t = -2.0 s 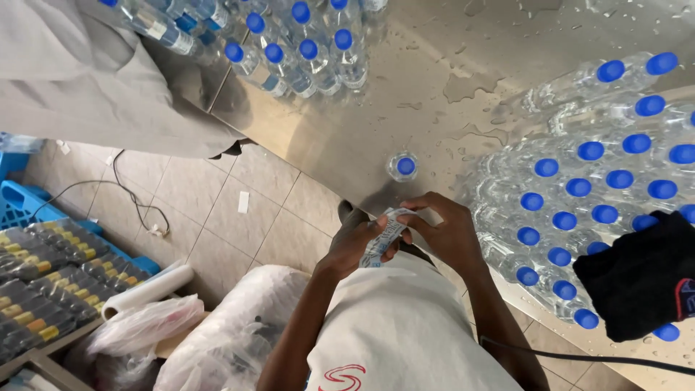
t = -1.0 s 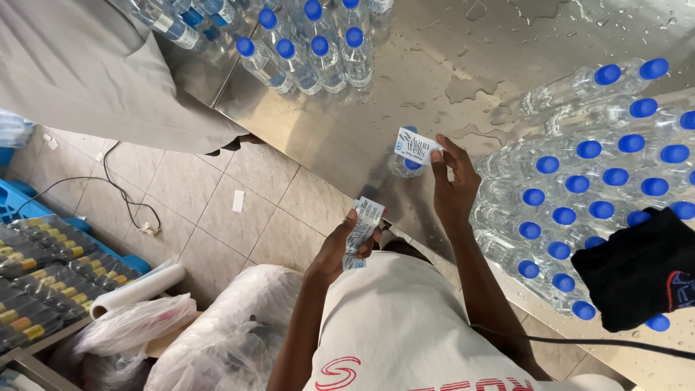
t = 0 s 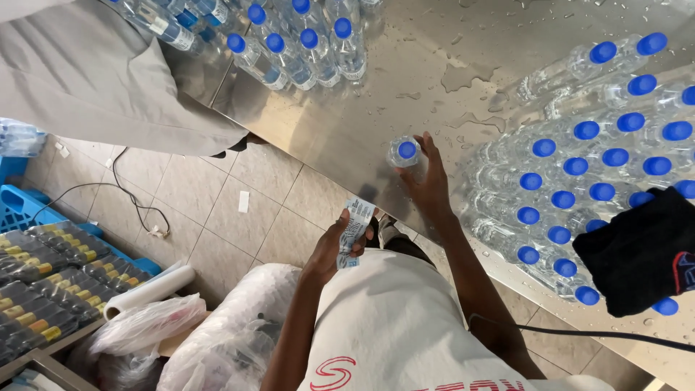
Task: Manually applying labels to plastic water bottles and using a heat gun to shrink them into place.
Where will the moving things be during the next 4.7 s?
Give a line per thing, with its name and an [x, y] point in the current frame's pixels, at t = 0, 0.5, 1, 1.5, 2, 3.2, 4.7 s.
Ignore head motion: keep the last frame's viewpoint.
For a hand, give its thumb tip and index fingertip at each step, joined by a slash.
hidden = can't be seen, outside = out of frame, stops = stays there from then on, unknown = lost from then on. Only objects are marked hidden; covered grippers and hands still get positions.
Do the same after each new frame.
stack of printed sleeve labels: [354, 231] [350, 232] [331, 220] [255, 193] [242, 180] [343, 198] [364, 234]
clear blue-capped water bottle: [404, 153] [403, 152] [401, 152] [359, 109] [333, 83] stops
printed sleeve label: [404, 155] [401, 155] [398, 155] [357, 115] [337, 93] stops
printed sleeve label: hidden hidden hidden hidden hidden [342, 182] [395, 143]
left hand: [344, 208]/[373, 220] [339, 208]/[370, 221] [320, 197]/[352, 207] [238, 170]/[278, 173] [237, 155]/[274, 166] [349, 179]/[369, 196] [360, 237]/[371, 235]
right hand: [396, 168]/[426, 137] [393, 168]/[417, 137] [388, 169]/[420, 138] [350, 126]/[381, 107] [459, 140]/[476, 126] [355, 186]/[366, 161] [432, 143]/[437, 132]

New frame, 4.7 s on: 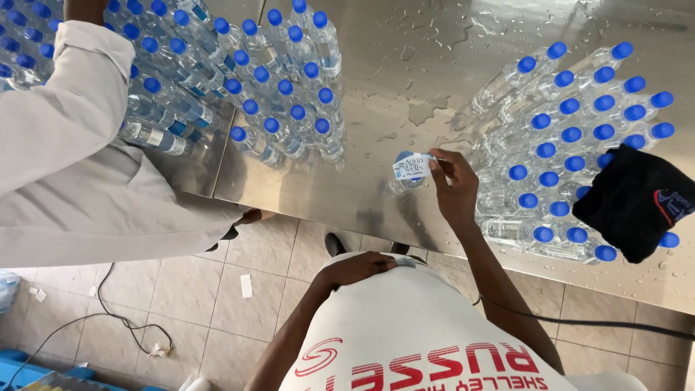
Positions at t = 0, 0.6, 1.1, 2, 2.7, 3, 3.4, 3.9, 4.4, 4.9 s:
stack of printed sleeve labels: [400, 261] [381, 295] [367, 284] [320, 304] [295, 257] [274, 262] [267, 235] [295, 233] [362, 245] [378, 232]
clear blue-capped water bottle: [407, 177] [407, 177] [407, 178] [412, 183] [409, 183] [379, 189] [305, 160] stops
clear blue-capped water bottle: [497, 177] [497, 177] [497, 177] [497, 177] [497, 177] [497, 177] [497, 177] [485, 178] [472, 179] [407, 191]
printed sleeve label: [413, 167] [408, 171] [404, 181] [402, 187] [403, 186] [375, 191] [310, 164] stops
left hand: [399, 264]/[404, 261] [379, 294]/[407, 296] [365, 282]/[376, 281] [313, 309]/[319, 329] [292, 244]/[315, 239] [265, 248]/[290, 239] [261, 224]/[290, 211] [299, 227]/[314, 218] [373, 241]/[383, 239] [394, 226]/[388, 232]
right hand: [433, 163]/[434, 152] [405, 186]/[428, 160] [400, 191]/[423, 155] [399, 196]/[418, 163] [400, 196]/[421, 172] [372, 204]/[390, 175] [306, 177]/[323, 158] [478, 184]/[493, 175] [470, 193]/[477, 173] [406, 203]/[406, 181]

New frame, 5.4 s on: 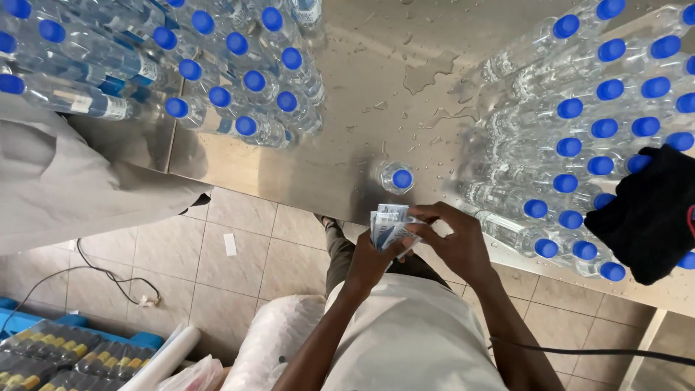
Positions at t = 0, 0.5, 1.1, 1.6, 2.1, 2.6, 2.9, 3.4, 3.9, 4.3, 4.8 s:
stack of printed sleeve labels: [390, 227] [362, 228] [323, 228] [308, 211] [300, 216] [277, 224] [271, 225] [224, 242] [272, 233] [318, 216] [328, 215]
clear blue-capped water bottle: [396, 177] [396, 177] [396, 177] [396, 177] [393, 177] [385, 180] [377, 179] [297, 116] [273, 138] stops
clear blue-capped water bottle: [526, 52] [526, 52] [526, 52] [526, 52] [526, 52] [526, 52] [526, 52] [526, 52] [518, 60] [413, 125] [382, 161]
printed sleeve label: [404, 226] [453, 222] [406, 224] [380, 214] [371, 196] [354, 196] [348, 193] [282, 134] [280, 144] stops
left hand: [412, 237]/[407, 237] [373, 219]/[385, 214] [331, 215]/[344, 212] [317, 200]/[332, 201] [307, 205]/[324, 206] [282, 213]/[301, 212] [275, 215]/[295, 214] [223, 231]/[244, 224] [265, 226]/[295, 211] [321, 211]/[340, 203] [339, 213]/[342, 211]
right hand: [409, 226]/[412, 209] [434, 185]/[441, 172] [410, 162]/[414, 154] [400, 198]/[423, 165] [394, 191]/[412, 158] [381, 188]/[404, 164] [375, 182]/[405, 161] [331, 125]/[343, 88] [518, 63]/[553, 10] [416, 134]/[426, 100] [371, 181]/[388, 144]

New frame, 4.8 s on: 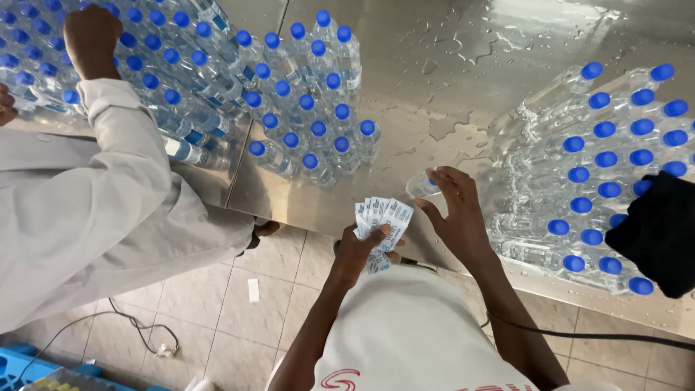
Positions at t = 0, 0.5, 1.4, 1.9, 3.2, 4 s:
stack of printed sleeve labels: [381, 229] [371, 232] [358, 238] [351, 240] [393, 293] [381, 326]
clear blue-capped water bottle: [425, 185] [426, 185] [426, 185] [428, 183] [367, 140] [367, 140]
printed sleeve label: [397, 218] [425, 208] [431, 179] [423, 185] hidden hidden
left hand: [393, 225]/[391, 228] [382, 219]/[390, 228] [365, 223]/[378, 230] [355, 225]/[369, 231] [384, 289]/[396, 294] [401, 329]/[412, 335]
right hand: [418, 198]/[431, 169] [438, 197]/[443, 185] [444, 191]/[448, 175] [421, 197]/[452, 161] [449, 308]/[400, 272] [500, 340]/[427, 333]

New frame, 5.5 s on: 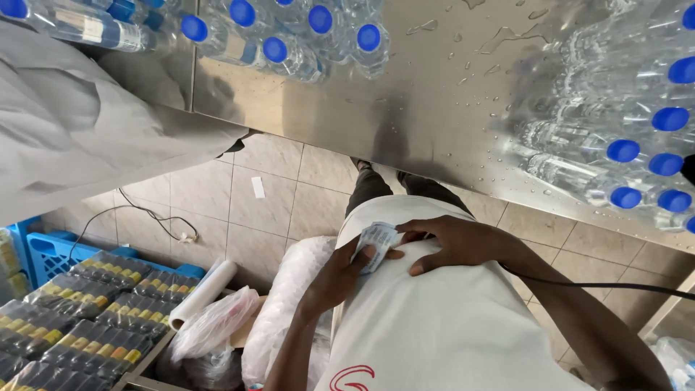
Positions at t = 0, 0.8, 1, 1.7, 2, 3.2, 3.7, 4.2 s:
stack of printed sleeve labels: [375, 245] [319, 209] [341, 207] [407, 184] [425, 185] [415, 141] [422, 97] [342, 156]
clear blue-capped water bottle: [573, 141] [573, 141] [560, 143] [444, 142] [460, 143] [460, 143] [454, 134] [446, 123]
printed sleeve label: hidden hidden hidden hidden [449, 182] [460, 137] [452, 132] [436, 124]
left hand: [380, 240]/[383, 226] [325, 208]/[344, 211] [346, 207]/[371, 195] [434, 179]/[411, 178] [449, 191]/[438, 174] [451, 145]/[438, 132] [442, 107]/[437, 97] [360, 149]/[362, 141]
right hand: [413, 272]/[399, 237] [584, 171]/[613, 152] [565, 161]/[589, 123] [451, 150]/[444, 116] [452, 175]/[455, 148] [483, 131]/[482, 128] [451, 151]/[487, 86] [429, 144]/[453, 104]

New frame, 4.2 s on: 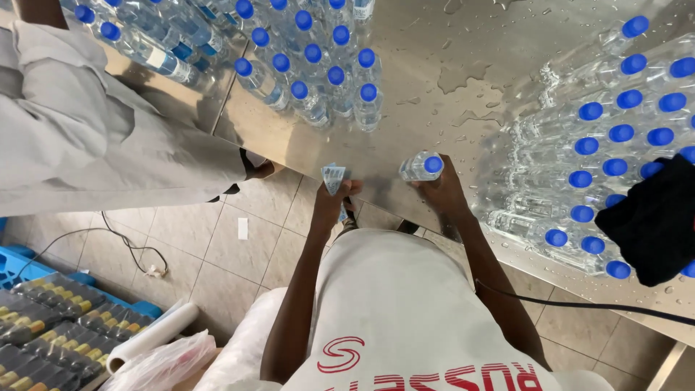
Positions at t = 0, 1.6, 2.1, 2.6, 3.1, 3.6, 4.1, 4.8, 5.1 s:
stack of printed sleeve labels: [335, 185] [333, 201] [364, 186] [398, 173] [392, 156] [392, 125] [409, 121] [344, 166] [330, 177]
clear blue-capped water bottle: [421, 167] [330, 117] stops
clear blue-capped water bottle: [554, 123] hidden [431, 143] [427, 149] [427, 149] [427, 149] [427, 149] [421, 152] [423, 153]
printed sleeve label: [414, 168] [334, 125] stops
printed sleeve label: hidden hidden hidden [413, 174] [429, 163] [439, 148] [433, 151] [416, 153] [413, 155]
left hand: [351, 180]/[353, 176] [334, 189]/[359, 187] [378, 189]/[386, 180] [418, 174]/[412, 168] [420, 151]/[410, 153] [423, 119]/[409, 126] [436, 129]/[415, 130] [364, 159]/[367, 164] [348, 168]/[353, 171]

